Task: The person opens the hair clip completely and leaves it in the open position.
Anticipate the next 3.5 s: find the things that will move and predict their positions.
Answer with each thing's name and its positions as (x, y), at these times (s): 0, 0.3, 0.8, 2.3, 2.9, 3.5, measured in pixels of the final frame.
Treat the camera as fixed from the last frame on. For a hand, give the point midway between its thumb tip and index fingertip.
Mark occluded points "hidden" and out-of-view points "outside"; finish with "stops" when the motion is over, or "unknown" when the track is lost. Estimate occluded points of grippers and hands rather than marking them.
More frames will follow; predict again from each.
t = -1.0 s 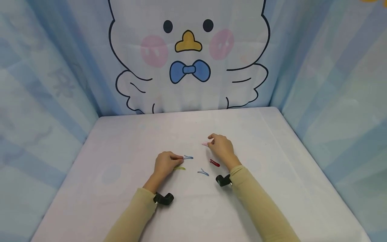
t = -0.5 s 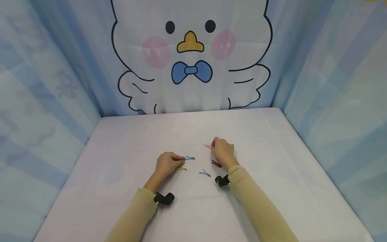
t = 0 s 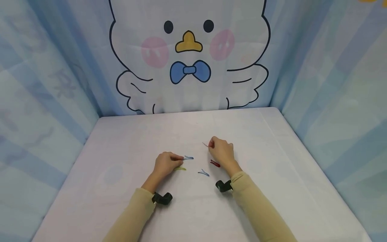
pink hair clip: (206, 145) (203, 147) (198, 151) (214, 167) (215, 165) hidden
left hand: (184, 160) (184, 160) (195, 152) (208, 169) (207, 166) unknown
right hand: (211, 147) (207, 148) (204, 152) (228, 170) (228, 166) unknown

